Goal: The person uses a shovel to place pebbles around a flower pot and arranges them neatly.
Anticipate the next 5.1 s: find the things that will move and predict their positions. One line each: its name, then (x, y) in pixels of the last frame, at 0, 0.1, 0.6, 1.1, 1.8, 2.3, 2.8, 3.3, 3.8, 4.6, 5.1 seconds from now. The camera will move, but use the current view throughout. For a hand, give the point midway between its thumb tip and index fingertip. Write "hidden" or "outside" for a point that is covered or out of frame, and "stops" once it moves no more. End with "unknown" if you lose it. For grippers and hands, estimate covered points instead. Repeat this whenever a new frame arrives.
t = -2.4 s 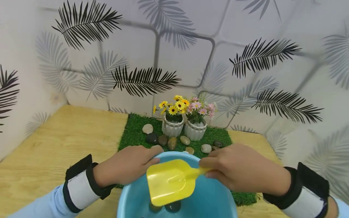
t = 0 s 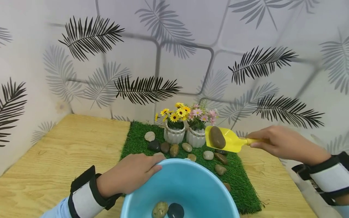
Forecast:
yellow plastic shovel: (231, 141) (235, 140) (246, 160) (254, 161) (199, 171) outside outside (175, 217) outside outside (209, 181)
reddish-brown oval pebble: (218, 137) (224, 136) (233, 157) (231, 164) stops
gray-brown smooth pebble: hidden hidden hidden hidden hidden hidden hidden hidden hidden outside (188, 177)
right hand: (241, 140) (244, 140) (253, 160) (264, 161) (220, 156) (186, 212) outside (189, 207) (190, 210) (200, 215) (226, 177)

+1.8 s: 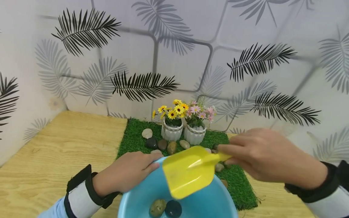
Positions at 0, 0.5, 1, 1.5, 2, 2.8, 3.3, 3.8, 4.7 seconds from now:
yellow plastic shovel: (197, 169) outside (169, 217) (173, 216) (171, 216) outside (207, 179) (218, 164) (204, 149)
light blue plastic basin: (178, 196) (176, 196) (177, 197) (178, 197) (178, 197) (177, 199) (179, 198) (142, 193) (137, 193)
gray-brown smooth pebble: hidden hidden hidden hidden hidden outside (186, 175) (203, 157) hidden
left hand: (164, 161) (165, 160) (163, 163) (164, 163) (163, 163) (167, 160) (164, 161) (136, 157) (132, 158)
right hand: (219, 154) (184, 210) outside (187, 205) (188, 208) (198, 213) (224, 175) (228, 163) (218, 152)

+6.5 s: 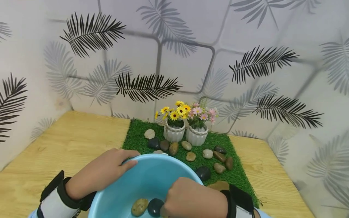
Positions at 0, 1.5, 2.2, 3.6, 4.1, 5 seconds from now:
yellow plastic shovel: hidden (168, 187) (207, 176) (218, 174) (175, 175) (154, 207)
light blue plastic basin: (149, 194) (150, 193) (130, 191) (130, 192) (138, 193) (151, 193)
long dark gray streaked pebble: hidden (144, 193) (192, 167) (193, 180) stops
left hand: (147, 157) (144, 157) (126, 156) (126, 155) (132, 157) (140, 161)
right hand: (169, 215) (195, 176) (226, 181) (232, 180) (204, 185) (165, 209)

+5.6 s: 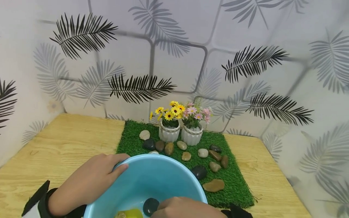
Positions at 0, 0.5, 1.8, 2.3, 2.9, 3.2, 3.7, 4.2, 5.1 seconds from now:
yellow plastic shovel: (134, 214) (131, 213) (200, 150) (199, 164) (200, 161) (205, 154) (177, 159) (153, 190) (149, 207)
light blue plastic basin: (146, 194) (146, 194) (123, 191) (123, 191) (123, 191) (122, 192) (126, 193) (132, 196) (136, 196)
yellow speckled pebble: (121, 215) (117, 214) (189, 143) (187, 160) (185, 167) stops
left hand: (137, 160) (135, 160) (114, 158) (113, 157) (112, 157) (113, 158) (117, 159) (128, 162) (129, 162)
right hand: outside outside (217, 157) (214, 166) (218, 163) (226, 160) (209, 170) (163, 194) outside

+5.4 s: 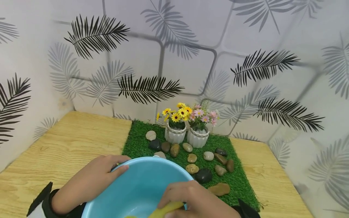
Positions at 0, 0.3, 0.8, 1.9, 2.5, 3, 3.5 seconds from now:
yellow plastic shovel: (156, 214) (141, 212) (158, 215) (197, 153) (238, 138) (229, 144) (234, 143)
round flat dark pebble: hidden hidden hidden (171, 145) (232, 135) (214, 141) (211, 143)
right hand: (161, 206) (162, 204) (151, 215) (237, 156) (255, 146) (240, 146) (245, 148)

